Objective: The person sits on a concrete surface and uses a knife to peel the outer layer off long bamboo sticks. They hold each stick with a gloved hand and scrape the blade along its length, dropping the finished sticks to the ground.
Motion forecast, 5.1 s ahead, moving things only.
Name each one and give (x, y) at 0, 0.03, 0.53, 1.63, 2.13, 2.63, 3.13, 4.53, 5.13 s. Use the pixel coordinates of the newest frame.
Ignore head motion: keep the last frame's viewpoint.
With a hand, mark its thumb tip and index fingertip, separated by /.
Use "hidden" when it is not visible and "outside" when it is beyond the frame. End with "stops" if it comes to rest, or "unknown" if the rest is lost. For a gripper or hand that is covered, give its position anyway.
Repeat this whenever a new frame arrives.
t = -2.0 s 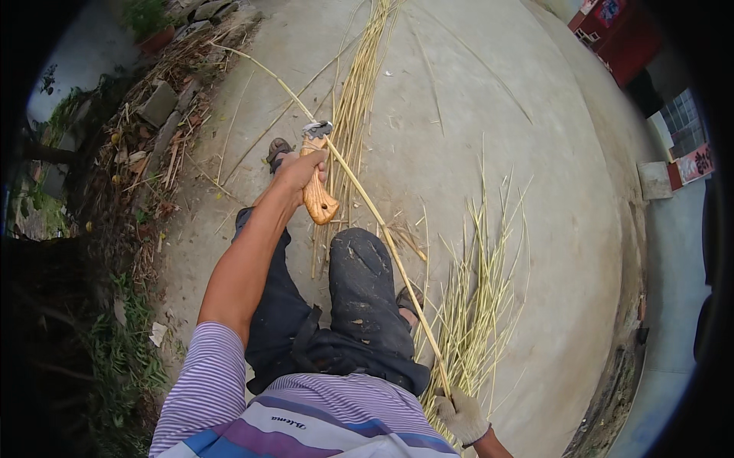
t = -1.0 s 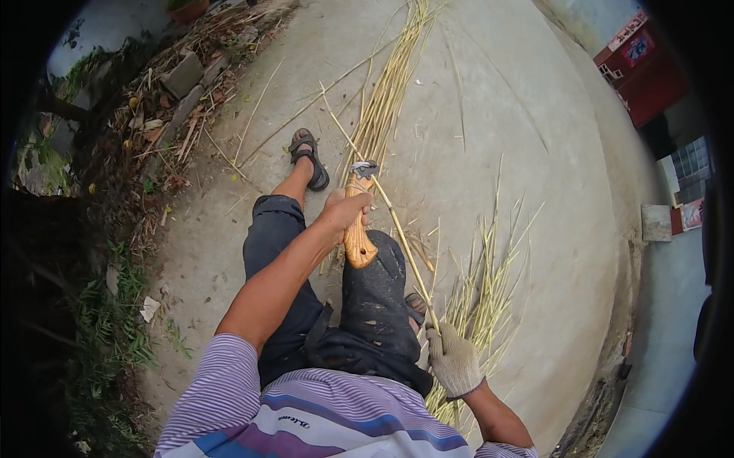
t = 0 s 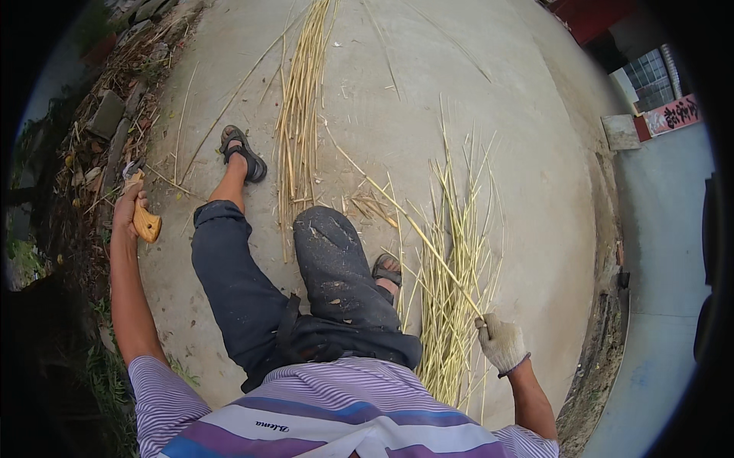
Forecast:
wooden-handled peeling knife: (139, 203) (147, 203) (217, 200) (252, 177) (263, 186) (266, 193) (268, 198) (261, 195) (308, 293)
long thin bamboo stick: hidden hidden hidden (315, 99) (328, 51) (360, 58) (423, 92) (569, 154) (476, 116)
long thin bamboo stick: hidden hidden hidden hidden (340, 61) (366, 84) stops
left hand: (139, 180)/(138, 184) (149, 179)/(149, 184) (226, 175)/(225, 179) (263, 167)/(258, 177) (268, 167)/(263, 174) (270, 174)/(265, 181) (268, 178)/(263, 186) (268, 182)/(261, 186) (329, 293)/(316, 288)
right hand: (482, 326)/(485, 325) (484, 325)/(487, 325) (469, 439)/(472, 435) (314, 171)/(325, 170) (343, 121)/(340, 126) (398, 169)/(398, 172) (494, 279)/(497, 275) (497, 330)/(487, 332) (469, 153)/(446, 151)

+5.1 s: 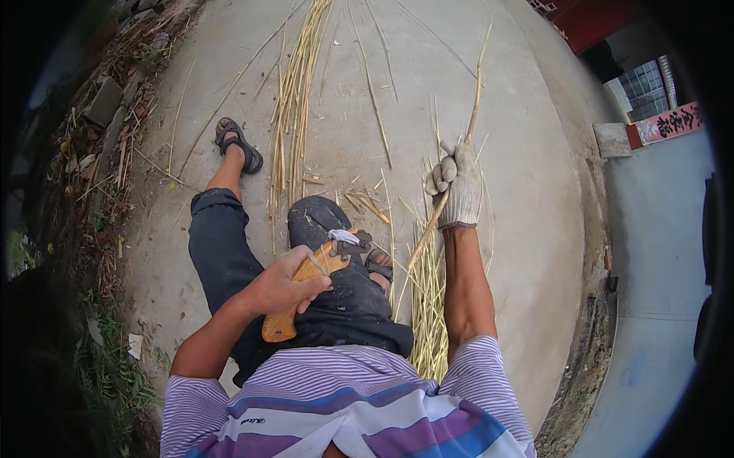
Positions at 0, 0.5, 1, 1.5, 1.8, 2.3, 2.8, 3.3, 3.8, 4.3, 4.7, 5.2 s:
wooden-handled peeling knife: (307, 278) (318, 303) (321, 310) (304, 297) (298, 299) (297, 282) (293, 210) (316, 135) (281, 114) (336, 177) (320, 149) (324, 177)
long thin bamboo stick: (474, 114) (466, 102) (481, 103) (476, 88) (485, 85) (465, 128) (470, 42) (357, 24) (313, 125) (343, 89) (347, 137) (346, 147)
left hand: (328, 278)/(315, 274) (340, 315)/(326, 308) (341, 333)/(333, 315) (318, 315)/(301, 290) (310, 315)/(293, 292) (311, 298)/(293, 275) (305, 224)/(285, 200) (338, 111)/(326, 115) (295, 93)/(292, 101) (353, 159)/(346, 162) (336, 130)/(330, 137) (335, 154)/(330, 159)
right hand: (466, 149)/(444, 146) (459, 118)/(427, 108) (486, 133)/(470, 112) (484, 91)/(441, 75) (487, 87)/(460, 93) (458, 136)/(422, 142) (464, 50)/(431, 58) (347, 148)/(341, 151) (429, 348)/(429, 344) (383, 247)/(383, 247) (432, 352)/(432, 349) (404, 280)/(409, 282)

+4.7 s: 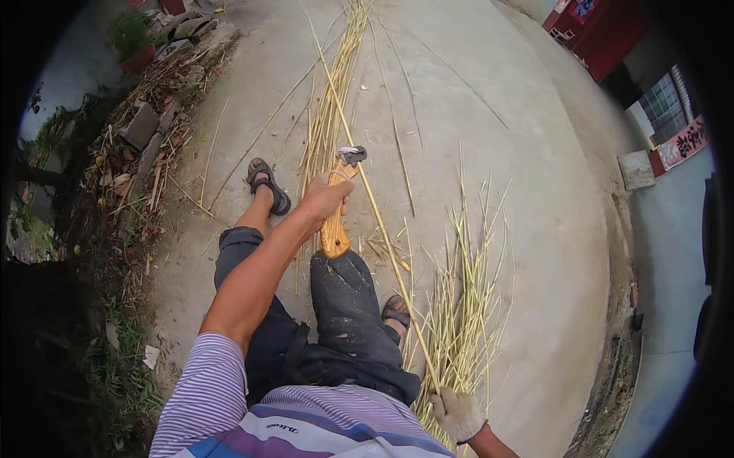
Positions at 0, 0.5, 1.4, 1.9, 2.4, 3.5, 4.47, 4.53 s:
wooden-handled peeling knife: (338, 202) (341, 228) (374, 283) (350, 228) (380, 281) (396, 286) (222, 165) (223, 172)
long thin bamboo stick: (367, 189) (364, 200) (385, 182) (377, 214) (400, 202) (412, 196) (405, 240) (421, 234)
left hand: (354, 183)/(348, 190) (352, 207)/(348, 211) (394, 271)/(386, 272) (365, 210)/(358, 216) (393, 263)/(386, 263) (410, 265)/(403, 268) (232, 147)/(229, 153) (231, 150)/(228, 155)
right hand: (433, 399)/(434, 395) (412, 330)/(417, 331) (412, 305)/(412, 308) (429, 394)/(427, 391) (419, 332)/(415, 339) (429, 328)/(428, 327) (436, 383)/(433, 384) (442, 374)/(440, 374)

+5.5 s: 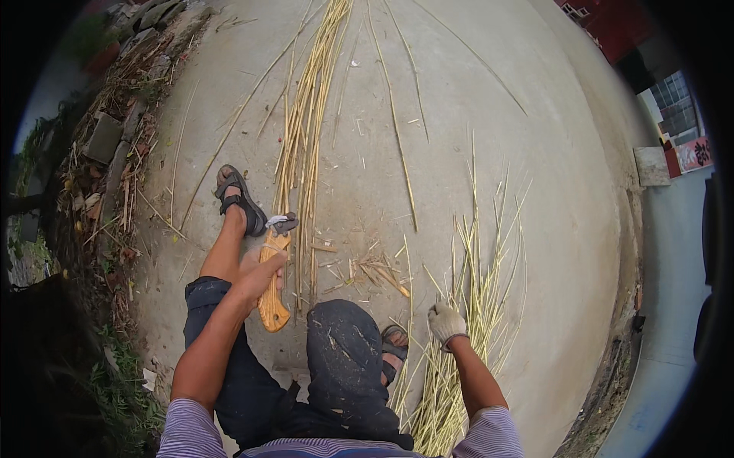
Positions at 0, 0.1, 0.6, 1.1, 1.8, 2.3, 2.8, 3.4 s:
wooden-handled peeling knife: (273, 273) (277, 276) (273, 270) (279, 268) (270, 298) (276, 442) (291, 447) (294, 443)
long thin bamboo stick: (395, 126) (395, 126) (379, 97) (430, 134) (596, 250) (465, 238) (443, 240) (451, 297)
left hand: (284, 254)/(280, 260) (293, 259)/(288, 265) (289, 263)/(281, 268) (288, 252)/(283, 256) (281, 282)/(279, 286) (301, 449)/(289, 435) outside/(303, 440) (313, 453)/(299, 433)
right hand: (433, 314)/(435, 315) (429, 267)/(432, 265) (409, 215)/(410, 211) (467, 353)/(464, 351) (508, 447)/(517, 446) (430, 334)/(409, 329) (371, 364)/(347, 330) (358, 388)/(348, 375)

